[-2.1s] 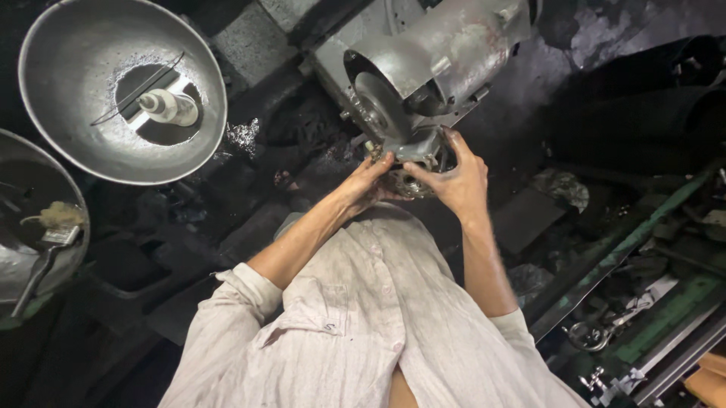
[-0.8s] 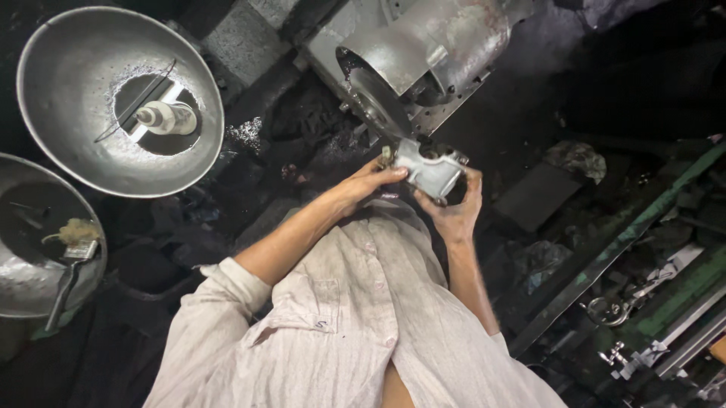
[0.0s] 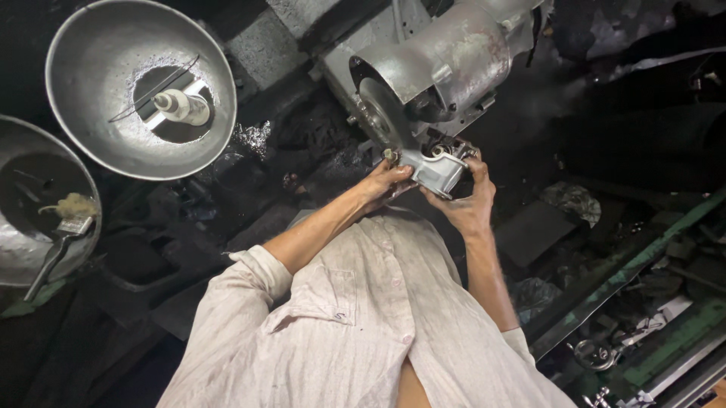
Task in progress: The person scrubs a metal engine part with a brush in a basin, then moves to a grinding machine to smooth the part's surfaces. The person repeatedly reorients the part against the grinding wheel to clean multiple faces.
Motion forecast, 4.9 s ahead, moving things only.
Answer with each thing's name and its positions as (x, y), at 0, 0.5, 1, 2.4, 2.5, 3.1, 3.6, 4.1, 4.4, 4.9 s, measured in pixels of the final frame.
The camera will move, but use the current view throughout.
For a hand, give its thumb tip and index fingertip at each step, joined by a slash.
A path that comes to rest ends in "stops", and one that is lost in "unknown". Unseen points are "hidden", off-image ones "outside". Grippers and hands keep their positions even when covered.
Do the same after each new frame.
metal engine cylinder head: (431, 169) (417, 195) (404, 198) (431, 165) (432, 164) (415, 172) (393, 189) (419, 168) (412, 167) (417, 191)
left hand: (417, 162)/(425, 150) (401, 201)/(399, 165) (400, 214)/(388, 168) (426, 169)/(412, 145) (427, 167)/(413, 143) (415, 180)/(398, 151) (398, 210)/(371, 164) (417, 180)/(412, 166) (413, 178)/(410, 166) (406, 214)/(393, 164)
right hand: (423, 185)/(463, 161) (406, 221)/(447, 192) (399, 231)/(426, 191) (425, 186)/(447, 162) (425, 184)/(447, 160) (409, 194)/(435, 175) (393, 212)/(416, 185) (417, 190)/(442, 166) (413, 190)/(437, 167) (410, 218)/(442, 198)

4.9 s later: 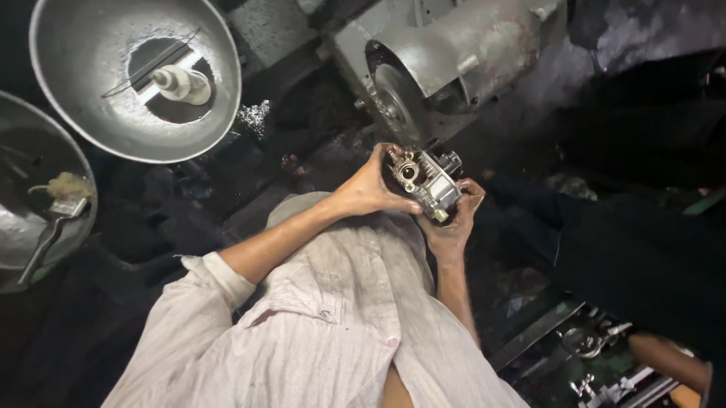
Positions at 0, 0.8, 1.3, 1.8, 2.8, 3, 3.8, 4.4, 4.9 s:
metal engine cylinder head: (424, 181) (425, 163) (422, 169) (431, 188) (413, 173) (401, 165) (428, 174) (438, 181) (420, 185)
left hand: (413, 205)/(401, 153) (416, 166)/(400, 145) (416, 185)/(401, 141) (407, 205)/(398, 163) (401, 174)/(392, 146) (394, 158)/(386, 139) (416, 174)/(407, 145) (427, 214)/(418, 147) (414, 196)/(421, 170)
right hand: (415, 208)/(450, 189) (420, 187)/(451, 167) (415, 196)/(455, 173) (423, 220)/(457, 185) (418, 180)/(423, 160) (407, 170)/(413, 150) (424, 187)/(444, 155) (423, 207)/(466, 172) (456, 168)/(436, 154)

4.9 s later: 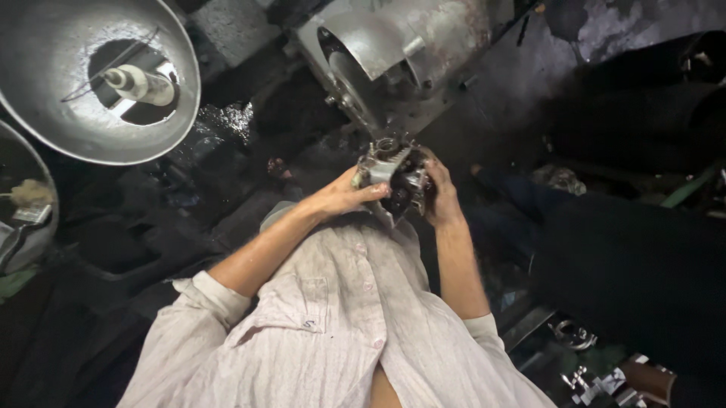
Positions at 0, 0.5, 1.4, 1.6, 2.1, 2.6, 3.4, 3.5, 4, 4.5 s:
metal engine cylinder head: (395, 179) (372, 162) (399, 158) (412, 171) (402, 165) (414, 169) (416, 217) (421, 223) (445, 237) (420, 211)
left hand: (387, 190)/(396, 164) (374, 160)/(374, 145) (401, 165)/(399, 147) (409, 188)/(406, 144) (398, 160)/(399, 151) (407, 184)/(410, 152) (415, 210)/(426, 182) (409, 225)/(427, 188) (413, 233)/(433, 202) (392, 180)/(414, 172)
right hand: (429, 160)/(410, 147) (401, 135)/(386, 137) (425, 126)/(407, 128) (441, 158)/(425, 143) (434, 146)/(424, 142) (445, 166)/(443, 141) (458, 219)/(442, 195) (462, 228)/(447, 200) (489, 248)/(469, 217) (467, 224)/(452, 201)

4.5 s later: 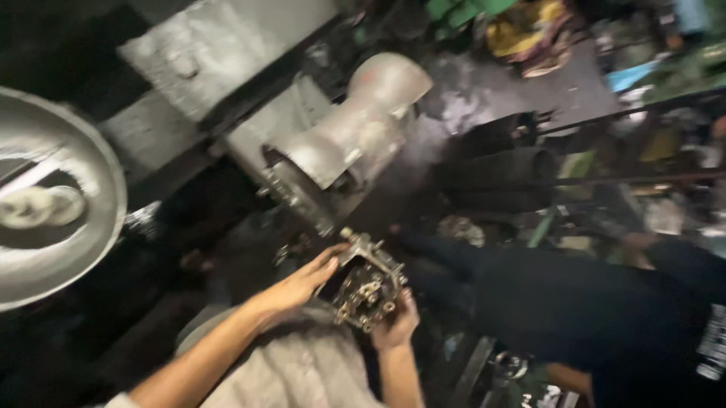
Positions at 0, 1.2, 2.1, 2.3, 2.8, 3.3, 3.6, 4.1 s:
metal engine cylinder head: (363, 284) (319, 249) (342, 277) (330, 261) (323, 255) (345, 274) (337, 272) (324, 254)
left hand: (336, 261)/(352, 249) (291, 236)/(317, 233) (308, 299)/(326, 249) (299, 261)/(324, 245) (282, 237)/(335, 229) (316, 277)/(341, 244) (310, 275)/(334, 249) (288, 243)/(336, 235)
right hand: (406, 287)/(388, 269) (332, 242)/(334, 231) (351, 289)/(360, 255) (341, 256)/(345, 237) (311, 256)/(340, 227) (353, 287)/(368, 254) (349, 274)/(355, 250) (322, 245)/(342, 226)

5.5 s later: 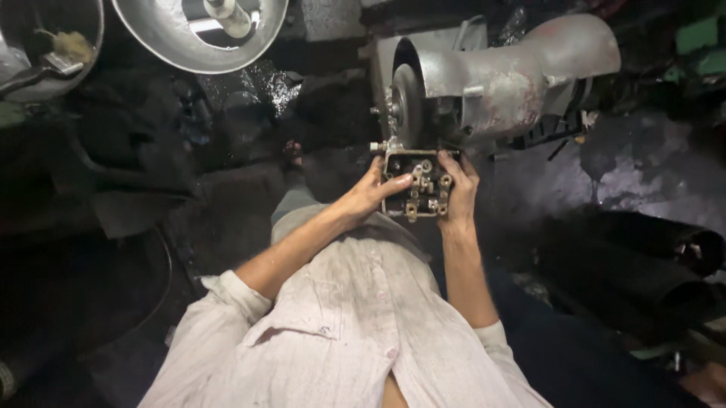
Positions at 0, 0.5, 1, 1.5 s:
metal engine cylinder head: (415, 181) (426, 210) (422, 199) (434, 224)
left hand: (408, 180)/(406, 158) (414, 234)/(409, 172) (423, 202)/(403, 164) (403, 254)/(424, 191)
right hand: (446, 154)/(442, 148) (460, 206)/(457, 185) (459, 188)/(439, 180) (468, 242)/(466, 201)

